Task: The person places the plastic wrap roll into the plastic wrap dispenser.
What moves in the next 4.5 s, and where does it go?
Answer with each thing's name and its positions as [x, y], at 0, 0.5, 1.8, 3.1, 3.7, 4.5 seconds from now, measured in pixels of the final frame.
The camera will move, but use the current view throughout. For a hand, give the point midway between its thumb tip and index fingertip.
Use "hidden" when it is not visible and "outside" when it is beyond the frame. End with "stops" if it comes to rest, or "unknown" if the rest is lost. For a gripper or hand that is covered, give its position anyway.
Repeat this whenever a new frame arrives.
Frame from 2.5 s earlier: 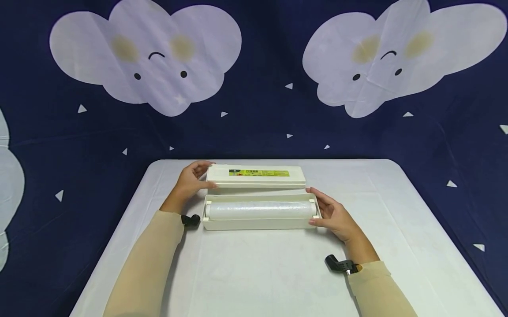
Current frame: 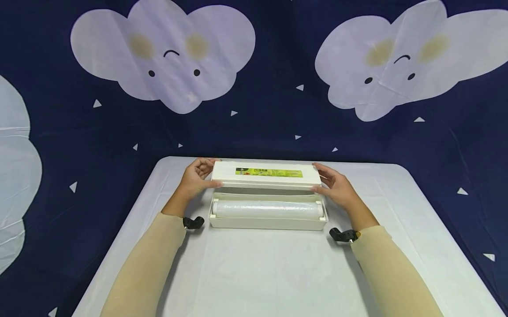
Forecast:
white dispenser lid with green label: [267, 174] [267, 177] [269, 194] [269, 205] stops
left hand: [217, 175] [217, 178] [218, 195] [217, 208] [218, 205] [220, 203]
right hand: [314, 176] [316, 179] [321, 197] [323, 208] stops

